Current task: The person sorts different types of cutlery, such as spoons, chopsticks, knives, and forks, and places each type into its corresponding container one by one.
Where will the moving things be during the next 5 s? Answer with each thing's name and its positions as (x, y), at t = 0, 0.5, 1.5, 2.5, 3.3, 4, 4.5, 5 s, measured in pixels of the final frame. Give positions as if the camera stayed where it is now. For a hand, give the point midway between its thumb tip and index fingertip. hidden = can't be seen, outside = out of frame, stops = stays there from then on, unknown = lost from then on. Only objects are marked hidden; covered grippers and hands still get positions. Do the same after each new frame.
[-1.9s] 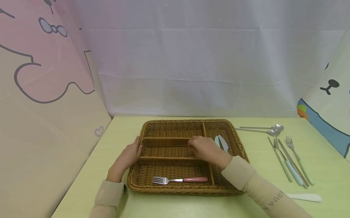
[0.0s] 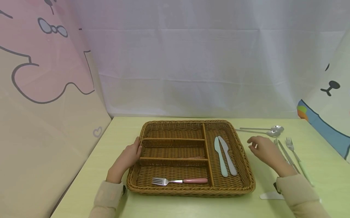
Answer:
metal chopstick with green handle: hidden hidden (280, 161) (278, 158) (271, 153) (259, 142) (246, 136) (230, 132)
right hand: (248, 145) (265, 154) (281, 163) (281, 165) (274, 161) (264, 151) (253, 144) (236, 136)

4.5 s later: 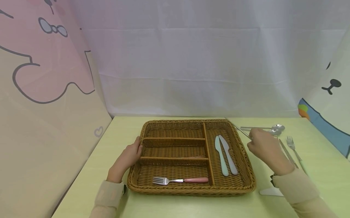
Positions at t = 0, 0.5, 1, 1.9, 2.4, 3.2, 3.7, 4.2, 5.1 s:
metal chopstick with green handle: (247, 136) (231, 131) (213, 133) (188, 143) (185, 150) (182, 156) stops
right hand: (254, 143) (237, 136) (219, 137) (195, 143) (191, 151) (190, 157) (193, 153) (198, 147) (222, 145)

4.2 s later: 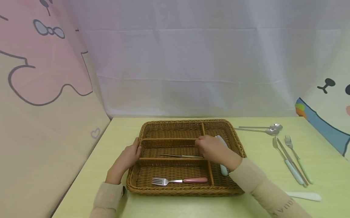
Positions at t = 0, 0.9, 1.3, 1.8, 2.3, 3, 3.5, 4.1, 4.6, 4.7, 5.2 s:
white plastic knife: (290, 194) (290, 194) (290, 194) (290, 194) (290, 194) (289, 193) (288, 193) (288, 194) (286, 187) (285, 184) (282, 176)
right hand: (197, 147) (221, 145) (236, 149) (252, 158) (268, 172) (284, 192) (286, 193) (286, 193) (281, 186) (280, 183) (275, 174)

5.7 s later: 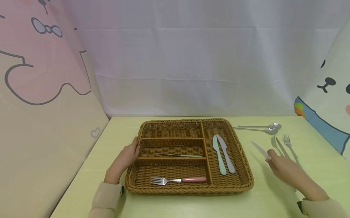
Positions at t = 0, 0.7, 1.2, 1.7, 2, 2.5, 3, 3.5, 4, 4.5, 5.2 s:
white plastic knife: (275, 163) (259, 151) (244, 147) (231, 148) (228, 150) (225, 154) (218, 158) stops
right hand: (266, 160) (251, 145) (238, 143) (226, 144) (223, 147) (219, 151) (220, 151) (220, 149) (226, 145) (239, 138) (259, 144)

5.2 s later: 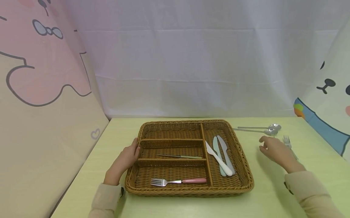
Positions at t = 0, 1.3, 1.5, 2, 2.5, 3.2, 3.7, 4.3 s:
fork with light blue handle: hidden (286, 162) (286, 162) (287, 162) (286, 162) (278, 156) (267, 151) (252, 150)
right hand: (259, 145) (282, 155) (282, 156) (281, 156) (280, 157) (271, 152) (259, 147) (245, 145)

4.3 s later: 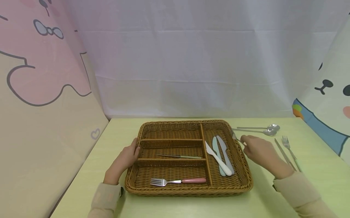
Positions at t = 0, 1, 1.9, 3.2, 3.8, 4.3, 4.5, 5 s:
fork with light blue handle: (251, 150) (216, 152) (189, 161) (176, 173) (178, 174) stops
right hand: (245, 145) (216, 149) (189, 160) (176, 178) (179, 178) (181, 177) (182, 178) (189, 165)

